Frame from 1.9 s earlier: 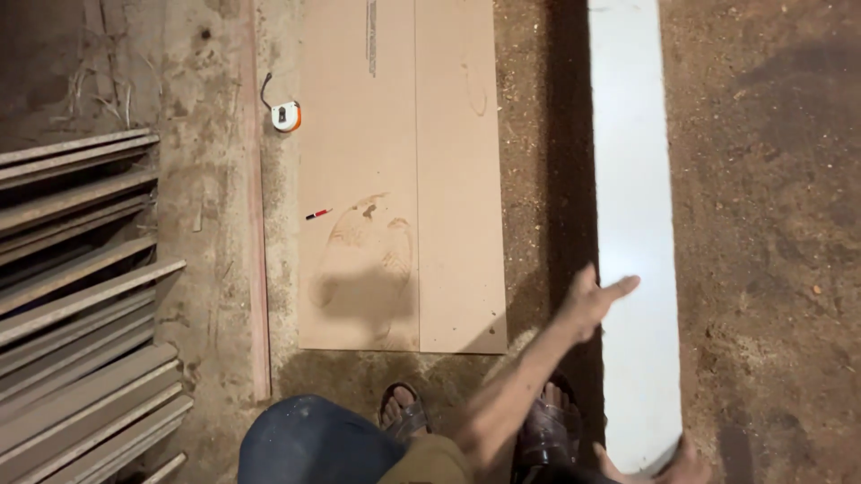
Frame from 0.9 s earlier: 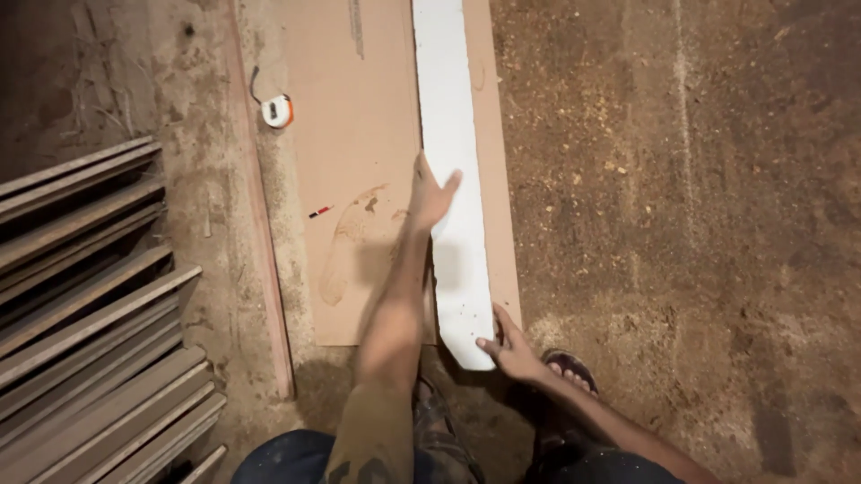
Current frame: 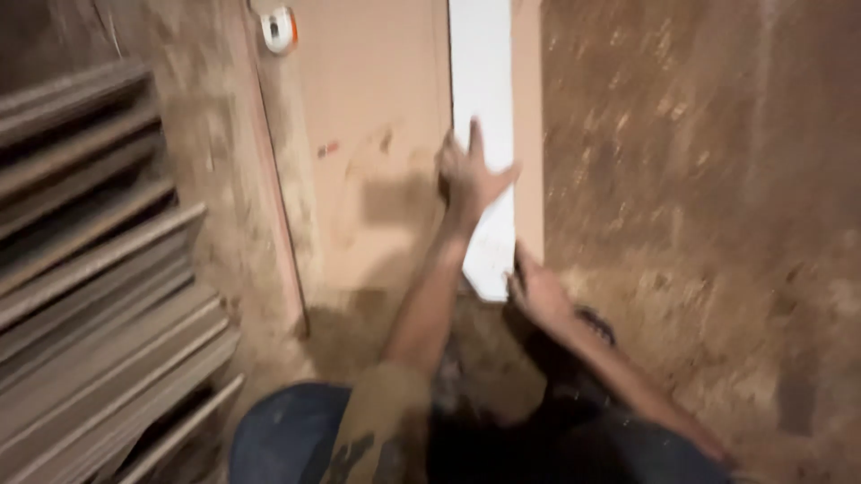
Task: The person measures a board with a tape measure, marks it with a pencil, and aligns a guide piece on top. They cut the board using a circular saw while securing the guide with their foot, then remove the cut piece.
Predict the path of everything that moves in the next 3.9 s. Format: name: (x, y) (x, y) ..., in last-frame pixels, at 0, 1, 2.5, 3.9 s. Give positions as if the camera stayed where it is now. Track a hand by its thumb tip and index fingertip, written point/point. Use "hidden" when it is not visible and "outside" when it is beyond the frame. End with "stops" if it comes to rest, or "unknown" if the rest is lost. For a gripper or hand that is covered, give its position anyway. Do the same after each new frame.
long white guide plank: (482, 101) (490, 142) outside outside
left hand: (517, 170)/(474, 120) (513, 171)/(478, 125) (506, 164)/(477, 88) outside
right hand: (510, 276)/(520, 241) (512, 290)/(520, 270) (607, 208)/(612, 206) outside

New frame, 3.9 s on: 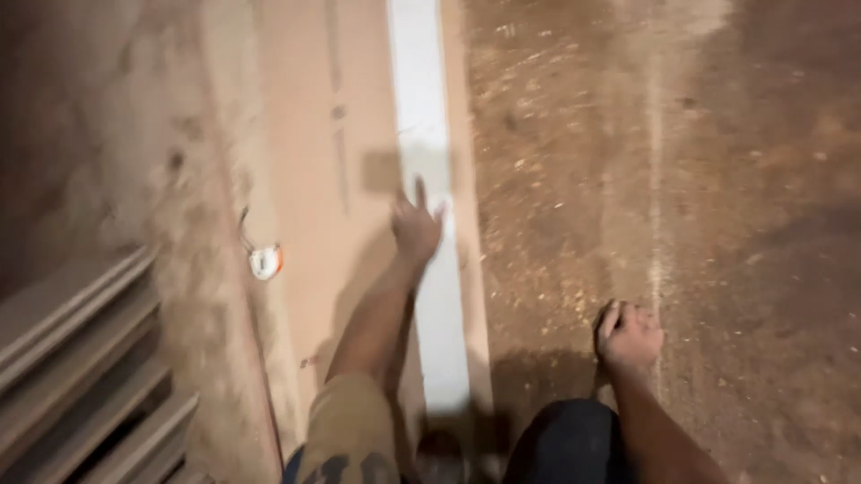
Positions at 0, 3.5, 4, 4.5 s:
long white guide plank: (422, 148) (370, 42) (400, 238) (400, 238)
teal circular saw: hidden (719, 81) (672, 155) (648, 269)
left hand: (444, 207)/(416, 178) (390, 135)/(369, 114) (369, 233)/(351, 214) (385, 244)/(365, 222)

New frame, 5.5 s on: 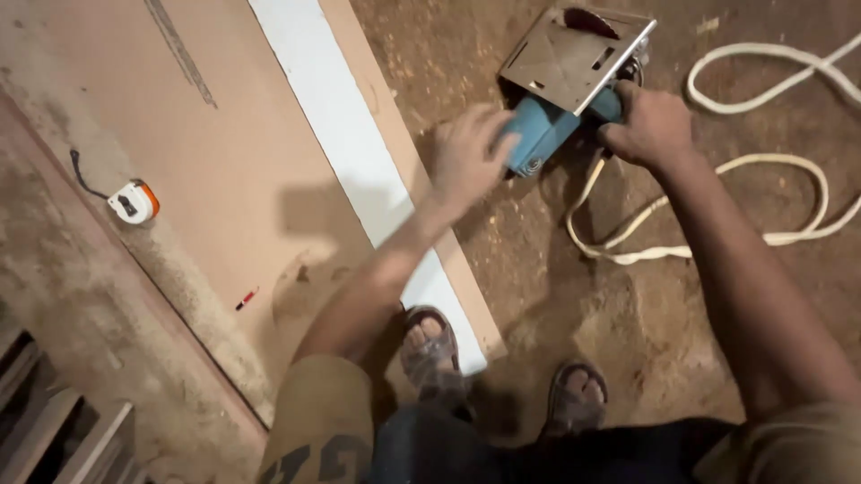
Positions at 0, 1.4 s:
teal circular saw: (572, 87) (609, 344)
left hand: (508, 135)/(501, 111) (434, 273)/(407, 226)
right hand: (606, 129)/(616, 89) (646, 348)/(639, 336)

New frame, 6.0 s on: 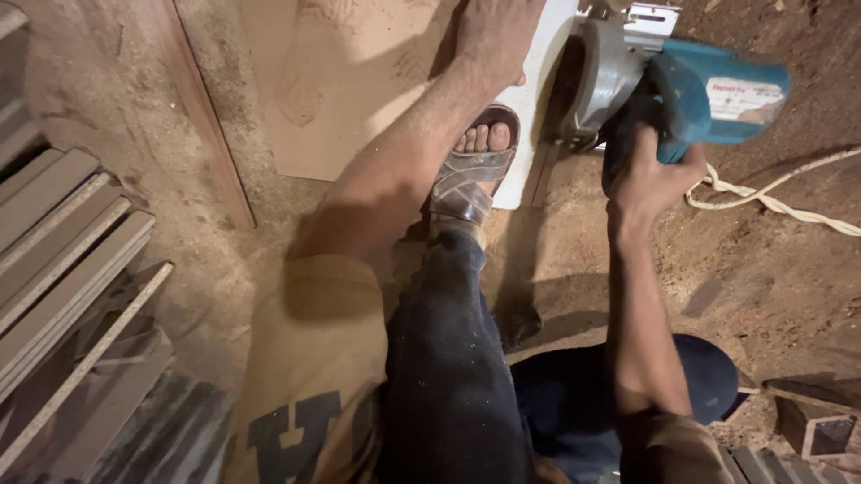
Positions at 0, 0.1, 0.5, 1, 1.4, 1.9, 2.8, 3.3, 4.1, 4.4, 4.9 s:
teal circular saw: (659, 91) (673, 82) (690, 55) (716, 13) outside outside outside outside outside hidden hidden
right hand: (644, 128)/(659, 105) (651, 118)/(666, 95) (664, 92)/(676, 73) (701, 40)/(712, 22) outside outside outside outside outside outside unknown

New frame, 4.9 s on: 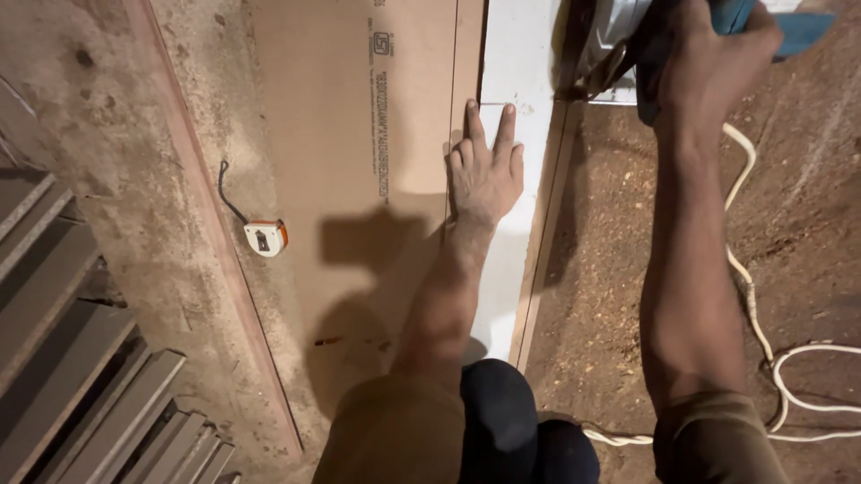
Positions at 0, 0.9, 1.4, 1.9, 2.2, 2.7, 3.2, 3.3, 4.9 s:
teal circular saw: (673, 38) outside outside outside outside outside outside outside hidden
left hand: (521, 148)/(508, 105) (511, 171)/(501, 131) (515, 185)/(505, 142) (509, 194)/(495, 153) (514, 105)/(497, 61) outside outside outside (521, 13)/outside
right hand: outside/(687, 16) outside unknown

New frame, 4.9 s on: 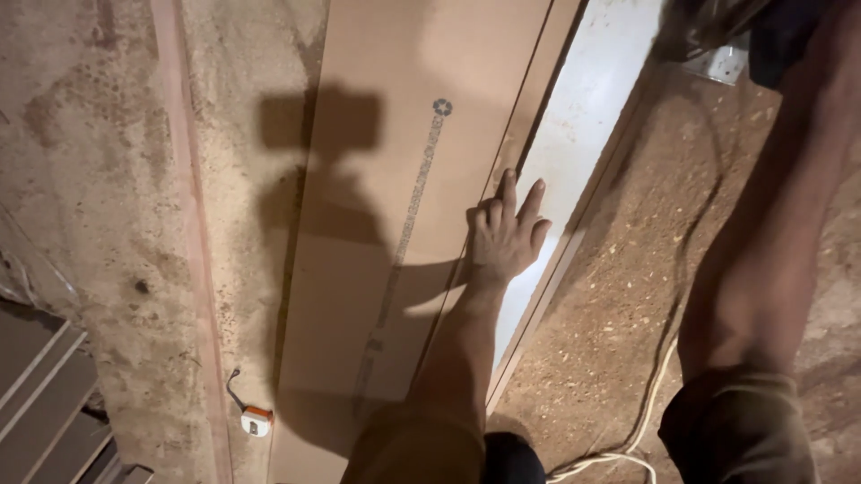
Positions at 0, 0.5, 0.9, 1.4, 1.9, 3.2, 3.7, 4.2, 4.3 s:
left hand: (549, 223)/(538, 181) (549, 210)/(542, 168) (550, 195)/(541, 154) (579, 142)/(576, 92) (624, 28)/outside (604, 27)/outside (586, 25)/outside outside outside

